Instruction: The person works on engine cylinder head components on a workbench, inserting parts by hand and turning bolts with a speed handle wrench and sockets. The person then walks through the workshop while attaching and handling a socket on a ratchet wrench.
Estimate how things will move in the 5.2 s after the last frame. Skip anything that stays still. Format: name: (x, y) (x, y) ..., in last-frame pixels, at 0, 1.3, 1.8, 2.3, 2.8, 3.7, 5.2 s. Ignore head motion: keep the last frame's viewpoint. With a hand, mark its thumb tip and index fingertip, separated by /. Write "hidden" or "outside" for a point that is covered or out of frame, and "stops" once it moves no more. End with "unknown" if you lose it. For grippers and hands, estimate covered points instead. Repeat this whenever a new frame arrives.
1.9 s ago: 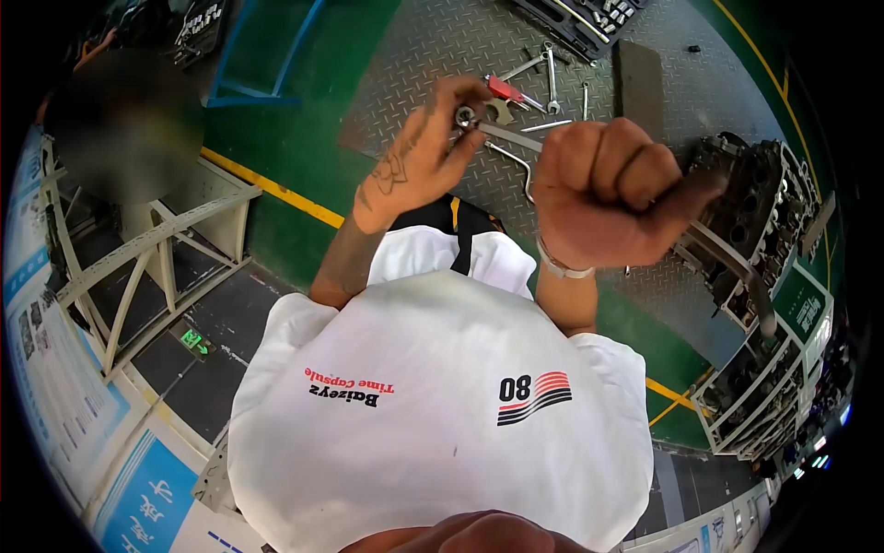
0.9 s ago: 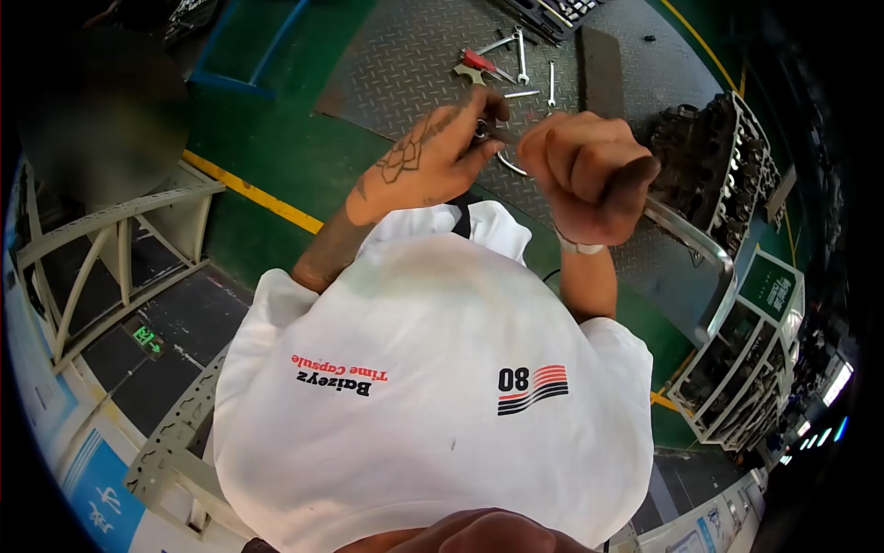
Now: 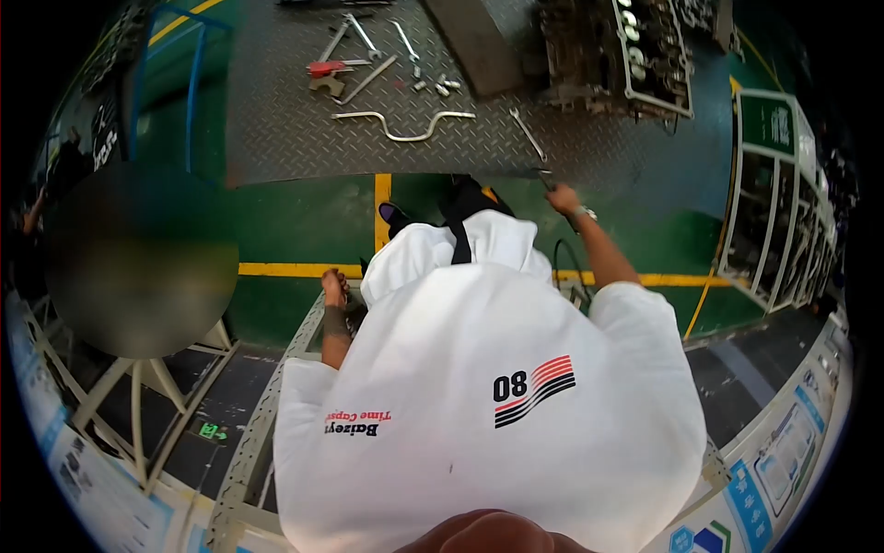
L-shaped steel socket wrench: (548, 182) (363, 81) (363, 81) (293, 79) (305, 94) hidden hidden
left hand: (332, 268)/(337, 267) (357, 288)/(356, 285) (389, 313)/(395, 309) (341, 332)/(344, 329) (218, 302)/(221, 304) (106, 107)/(108, 104) unknown
right hand: (542, 193)/(550, 192) (428, 61)/(432, 56) unknown

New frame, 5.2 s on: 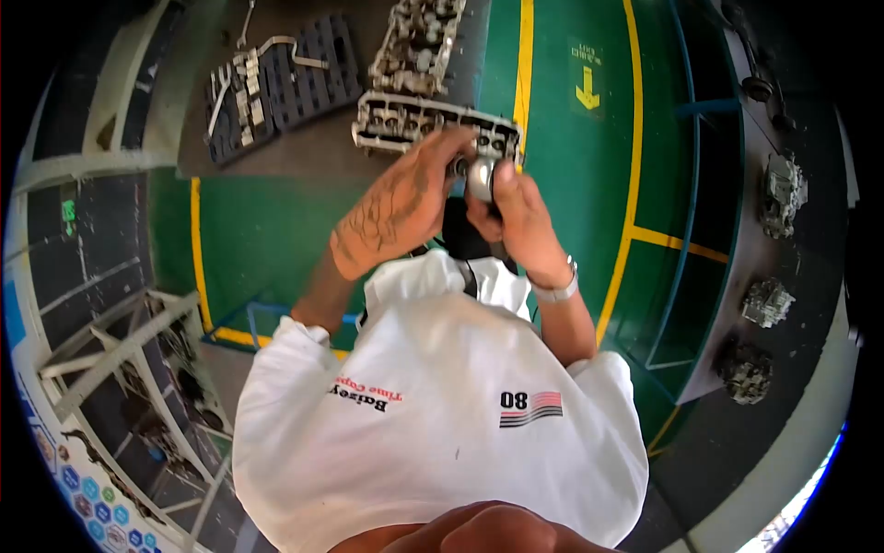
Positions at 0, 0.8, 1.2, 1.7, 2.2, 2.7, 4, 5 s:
chrome ratchet wrench with black grip: (486, 198) (560, 227) (566, 219) (418, 279) (402, 292) (424, 250) (368, 284) (190, 363)
small chrome socket: (460, 167) (511, 189) (532, 198) hidden hidden hidden (327, 320) (200, 355)
left hand: (445, 175)/(467, 129) (508, 206)/(550, 158) (522, 211)/(529, 181) (414, 264)/(403, 258) (400, 279)/(394, 283) (415, 241)/(414, 238) (330, 309)/(333, 322) (203, 358)/(203, 360)
right hand: (508, 156)/(476, 207) (559, 167)/(534, 214) (559, 176)/(539, 211) (401, 258)/(411, 263) (389, 290)/(401, 279) (415, 248)/(417, 250) (351, 250)/(371, 274) (184, 351)/(202, 352)

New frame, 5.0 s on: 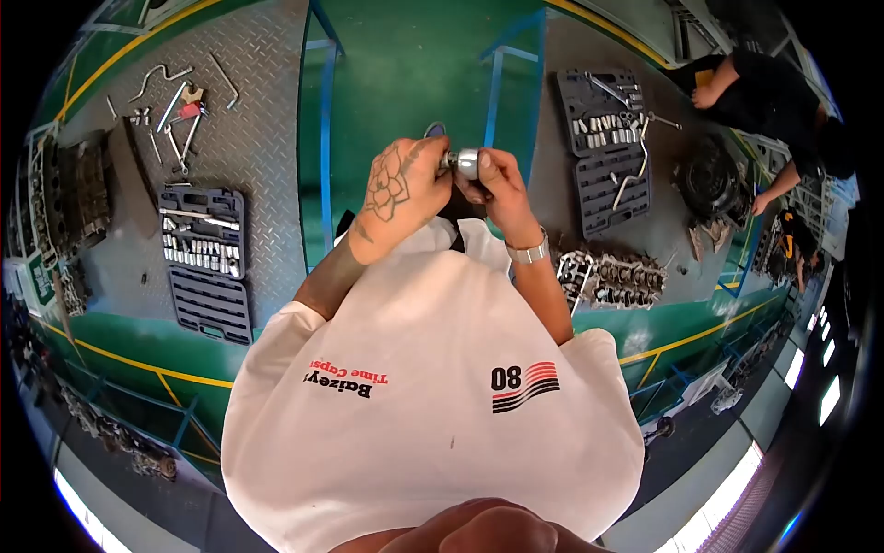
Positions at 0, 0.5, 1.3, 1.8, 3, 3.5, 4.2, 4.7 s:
chrome ratchet wrench with black grip: (470, 180) outside outside hidden hidden hidden hidden hidden
left hand: (440, 165)/(436, 163) outside outside unknown
right hand: (480, 153)/(461, 177) outside outside unknown

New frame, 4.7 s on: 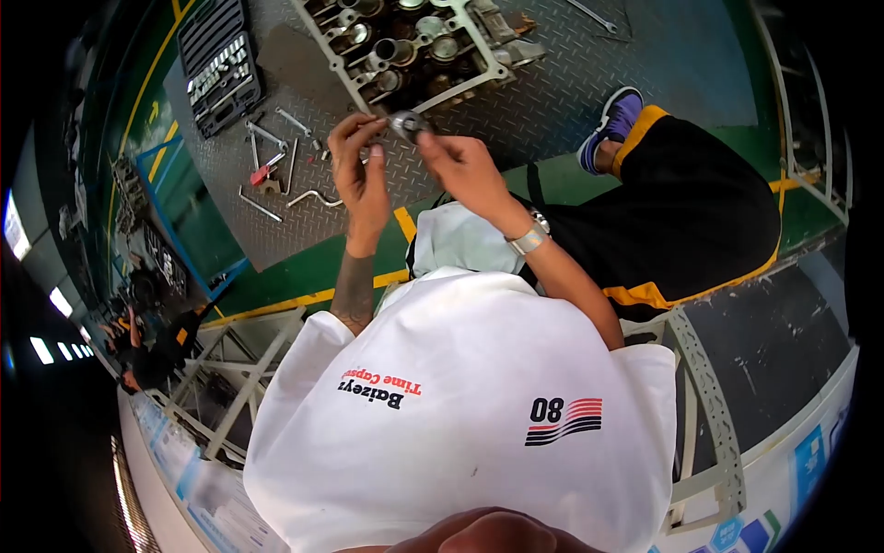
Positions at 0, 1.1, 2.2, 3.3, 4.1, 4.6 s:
chrome ratchet wrench with black grip: (423, 135) (467, 184) (427, 229) (436, 250) (423, 235) (433, 239)
small chrome socket: hidden (427, 177) (404, 227) hidden hidden hidden
left hand: (380, 147)/(371, 115) (439, 188)/(429, 166) (384, 219)/(407, 222) (422, 232)/(431, 235) (383, 212)/(403, 231) (397, 212)/(414, 233)
right hand: (418, 142)/(429, 167) (483, 154)/(453, 176) (415, 226)/(432, 227) (425, 259)/(428, 243) (404, 236)/(425, 231) (415, 246)/(431, 231)

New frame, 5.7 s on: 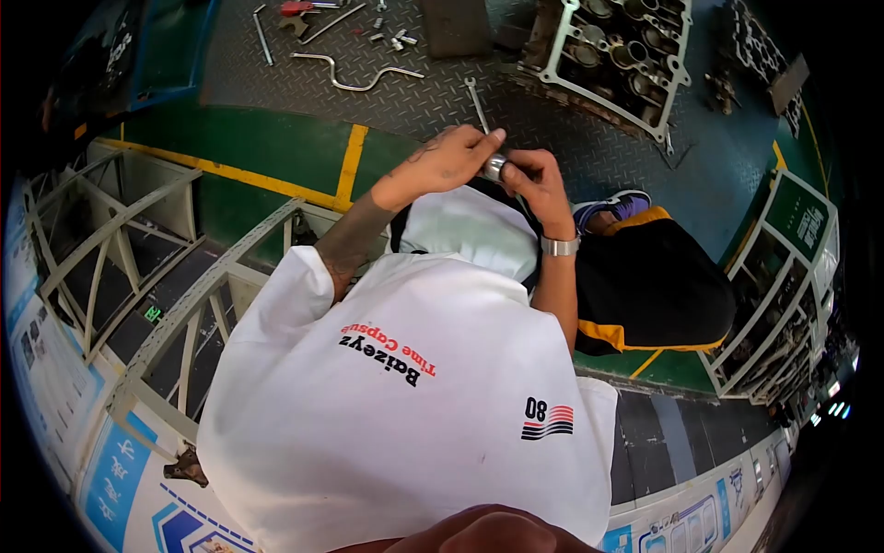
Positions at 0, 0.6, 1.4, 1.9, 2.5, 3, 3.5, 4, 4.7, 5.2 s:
chrome ratchet wrench with black grip: (510, 184) (519, 195) (535, 176) (616, 230) (659, 285) (487, 292) (232, 235) (201, 153) (169, 98) (168, 65)
left hand: (503, 136)/(479, 164) (476, 134)/(459, 159) (543, 148)/(527, 173) (612, 214)/(610, 206) (651, 290)/(647, 285) (496, 319)/(486, 317) (217, 273)/(208, 271) (267, 239)/(268, 240) (191, 210)/(195, 211) (121, 152)/(125, 153)
right hand: (501, 168)/(500, 179) (515, 183)/(509, 179) (535, 163)/(525, 174) (617, 259)/(621, 247) (649, 277)/(652, 279) (479, 276)/(478, 272) (250, 258)/(252, 239) (185, 150)/(199, 155) (162, 99)/(167, 104) (167, 59)/(170, 60)

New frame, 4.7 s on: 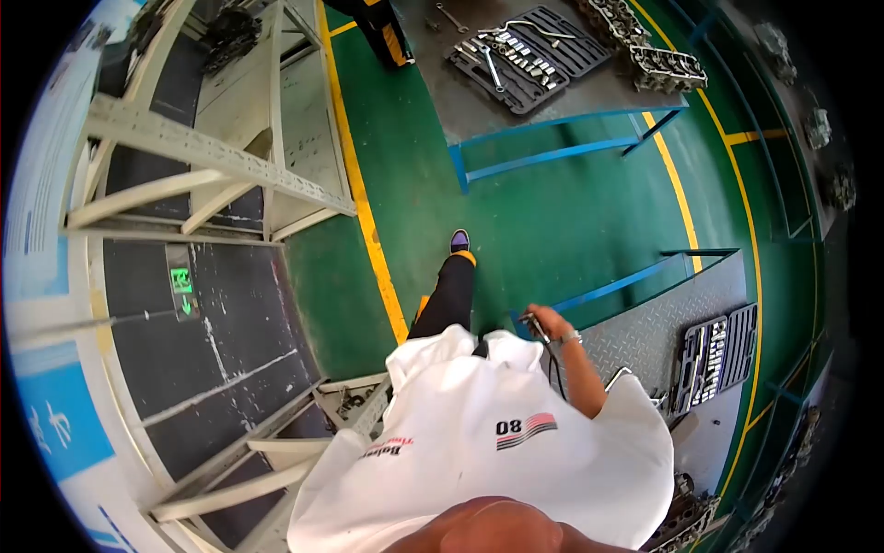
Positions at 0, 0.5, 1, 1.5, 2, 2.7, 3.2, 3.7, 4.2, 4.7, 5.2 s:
chrome ratchet wrench with black grip: (540, 335) (570, 286) (612, 215) (643, 150) (648, 161) (660, 199) (686, 194) (708, 190) (774, 107) (771, 65) outside
left hand: (395, 381)/(396, 385) (378, 154)/(380, 162) (458, 53)/(450, 51) (459, 49)/(449, 52) (471, 44)/(459, 42) (495, 52)/(481, 41) (498, 59)/(481, 54) (702, 93)/(701, 91) (768, 99)/(767, 99) (761, 53)/(758, 55) outside
right hand: (527, 304)/(525, 319) (572, 269)/(570, 275) (600, 253)/(598, 260) (633, 146)/(638, 152) (638, 158)/(643, 163) (651, 192)/(654, 200) (667, 248)/(668, 255) (705, 173)/(704, 179) (775, 96)/(771, 96) (773, 59)/(770, 59) outside

